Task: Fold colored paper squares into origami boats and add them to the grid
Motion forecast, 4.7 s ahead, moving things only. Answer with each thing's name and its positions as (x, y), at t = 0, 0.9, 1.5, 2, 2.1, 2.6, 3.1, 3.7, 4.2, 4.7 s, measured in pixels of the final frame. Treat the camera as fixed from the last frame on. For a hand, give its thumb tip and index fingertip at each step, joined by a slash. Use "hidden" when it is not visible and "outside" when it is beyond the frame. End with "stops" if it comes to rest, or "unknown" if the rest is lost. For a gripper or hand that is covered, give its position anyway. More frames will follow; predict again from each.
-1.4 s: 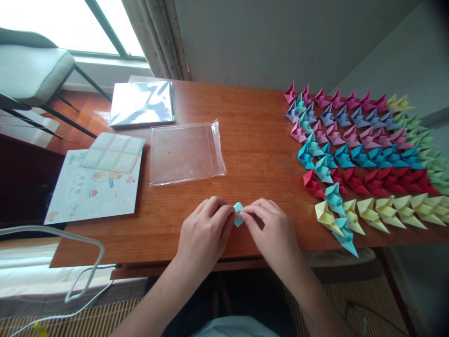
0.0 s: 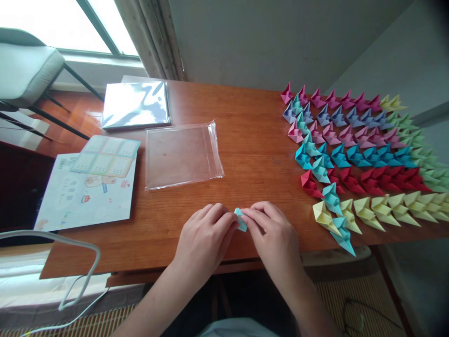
light blue origami paper boat: (240, 220) (241, 214) (245, 226) (247, 223) (248, 221) (250, 219) (243, 211) (243, 212) (244, 209) (248, 212)
left hand: (236, 223)/(234, 226) (233, 222)/(237, 221) (252, 231)/(245, 233) (252, 226)/(244, 229) (252, 223)/(245, 227) (252, 222)/(252, 226) (247, 218)/(241, 223) (251, 220)/(248, 223) (251, 216)/(251, 216) (258, 226)/(256, 215)
right hand: (246, 215)/(240, 213) (245, 219)/(242, 213) (248, 228)/(246, 211) (251, 222)/(244, 222) (253, 220)/(245, 223) (254, 219)/(247, 221) (255, 219)/(251, 214) (256, 219)/(247, 219) (257, 221)/(246, 214) (259, 216)/(255, 205)

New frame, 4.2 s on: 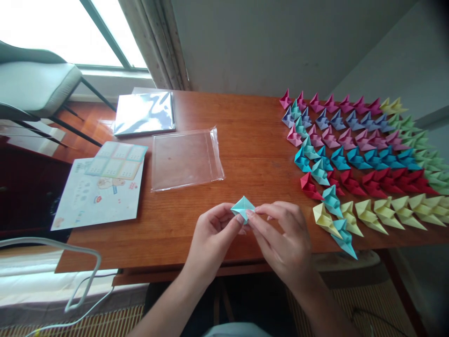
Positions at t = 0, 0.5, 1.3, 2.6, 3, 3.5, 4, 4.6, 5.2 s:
light blue origami paper boat: (243, 209) (248, 212) (252, 218) (248, 214) (248, 214) (248, 219) (246, 227) (248, 214) (245, 215)
left hand: (249, 215)/(250, 215) (256, 226)/(255, 215) (253, 226)/(255, 234) (251, 220)/(251, 229) (251, 220)/(249, 230) (254, 225)/(251, 227) (250, 235)/(250, 235) (234, 227)/(253, 217) (243, 221)/(244, 223)
right hand: (256, 221)/(244, 213) (258, 216)/(254, 205) (250, 221)/(250, 218) (250, 216)/(251, 226) (247, 219)/(252, 230) (248, 216)/(249, 221) (246, 212)/(248, 222) (251, 213)/(248, 213) (252, 217)/(248, 217)

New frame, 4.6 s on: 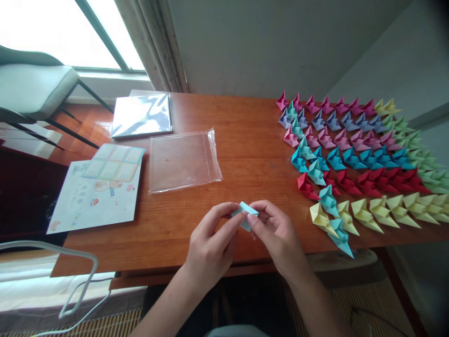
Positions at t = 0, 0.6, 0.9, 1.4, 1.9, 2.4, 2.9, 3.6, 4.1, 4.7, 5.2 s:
left hand: (232, 228)/(250, 217) (240, 222)/(242, 224) (239, 222)/(242, 224) (240, 221)/(244, 221) (248, 218)/(244, 220) (249, 218)/(246, 216) (249, 220)/(246, 222) (248, 222)/(249, 221) (249, 220)/(250, 221) (250, 222)/(251, 225) (251, 224)/(252, 227)

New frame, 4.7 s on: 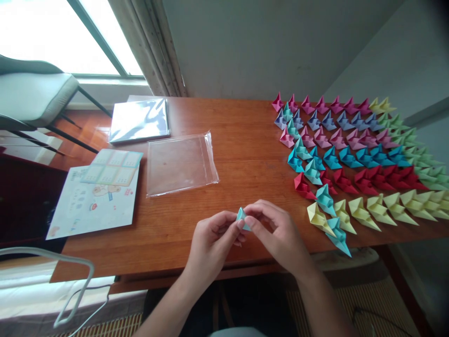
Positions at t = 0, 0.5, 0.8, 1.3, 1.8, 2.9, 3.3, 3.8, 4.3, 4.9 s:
light blue origami paper boat: (242, 219) (244, 221) (245, 221) (242, 219) (238, 217) (239, 219) (239, 222) (241, 228) (240, 226) (234, 224)
left hand: (246, 223)/(248, 226) (247, 225)/(249, 229) (247, 225)/(248, 229) (245, 220)/(242, 227) (242, 220)/(238, 226) (238, 222)/(237, 224) (235, 224)/(238, 230) (235, 225)/(242, 224) (233, 225)/(241, 225) (223, 224)/(229, 225)
right hand: (246, 218)/(244, 219) (243, 215)/(243, 221) (248, 208)/(245, 217) (243, 214)/(244, 218) (242, 220)/(243, 232) (248, 220)/(244, 221) (248, 222)/(243, 224) (249, 225)/(243, 225) (247, 225)/(242, 226) (256, 227)/(253, 231)

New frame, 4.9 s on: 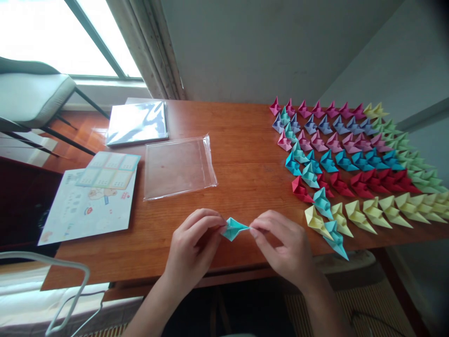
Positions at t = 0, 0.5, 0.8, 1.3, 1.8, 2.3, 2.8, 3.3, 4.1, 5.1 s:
light blue origami paper boat: (233, 228) (236, 225) (238, 223) (238, 224) (235, 222) (235, 223) (241, 223) (343, 200) (344, 196) (336, 197)
left hand: (221, 228)/(227, 229) (210, 224)/(215, 224) (218, 225)/(223, 225) stops
right hand: (255, 231)/(251, 235) (265, 230)/(261, 234) (260, 229)/(255, 231) (253, 232)/(253, 223) (240, 228)/(239, 228) (243, 225)/(243, 231) (249, 221)/(249, 231) (357, 206)/(354, 209) (357, 199)/(354, 203) (349, 199)/(346, 202)

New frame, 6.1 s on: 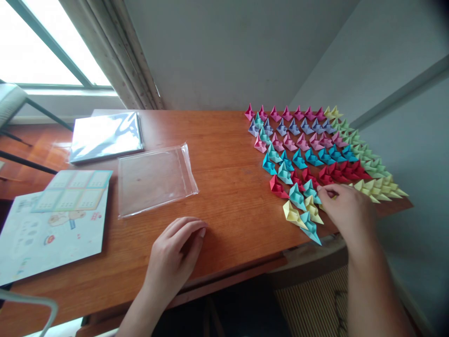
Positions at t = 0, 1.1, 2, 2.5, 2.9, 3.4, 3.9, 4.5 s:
light blue origami paper boat: (309, 227) (321, 238) (302, 168) (302, 167) (302, 168) (301, 169) (301, 169) (295, 171)
right hand: (322, 190)/(321, 195) (332, 237)/(332, 241) (313, 169)/(311, 174) (311, 168)/(310, 173) (311, 169)/(310, 173) (309, 170)/(307, 175) (311, 169)/(309, 173) (234, 200)/(232, 199)

